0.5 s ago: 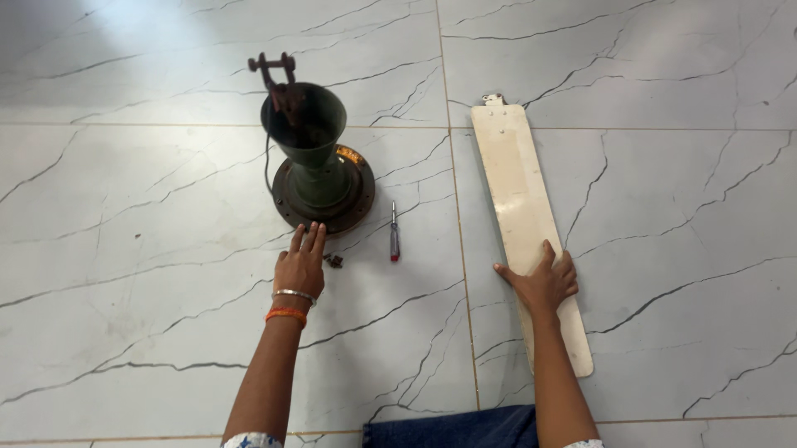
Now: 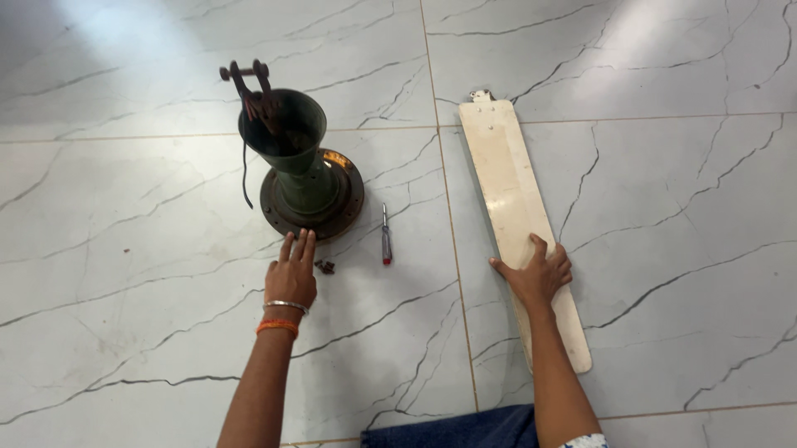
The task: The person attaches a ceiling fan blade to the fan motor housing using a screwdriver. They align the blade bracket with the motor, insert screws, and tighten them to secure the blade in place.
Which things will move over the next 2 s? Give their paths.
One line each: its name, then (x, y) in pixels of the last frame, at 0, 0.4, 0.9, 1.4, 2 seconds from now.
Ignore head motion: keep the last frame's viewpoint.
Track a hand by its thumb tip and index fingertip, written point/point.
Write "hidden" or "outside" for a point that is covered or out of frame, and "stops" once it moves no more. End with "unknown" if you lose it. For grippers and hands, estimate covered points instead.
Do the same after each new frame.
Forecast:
cream ceiling fan blade: (522, 231) (525, 231) (523, 232) (503, 215) (493, 201)
left hand: (300, 271)/(310, 231) (299, 275)/(310, 234) (301, 275)/(310, 235) (309, 266)/(323, 238) (345, 262)/(356, 232)
right hand: (491, 264)/(533, 237) (499, 260)/(532, 237) (503, 261)/(531, 238) (489, 257)/(513, 227) (492, 253)/(504, 211)

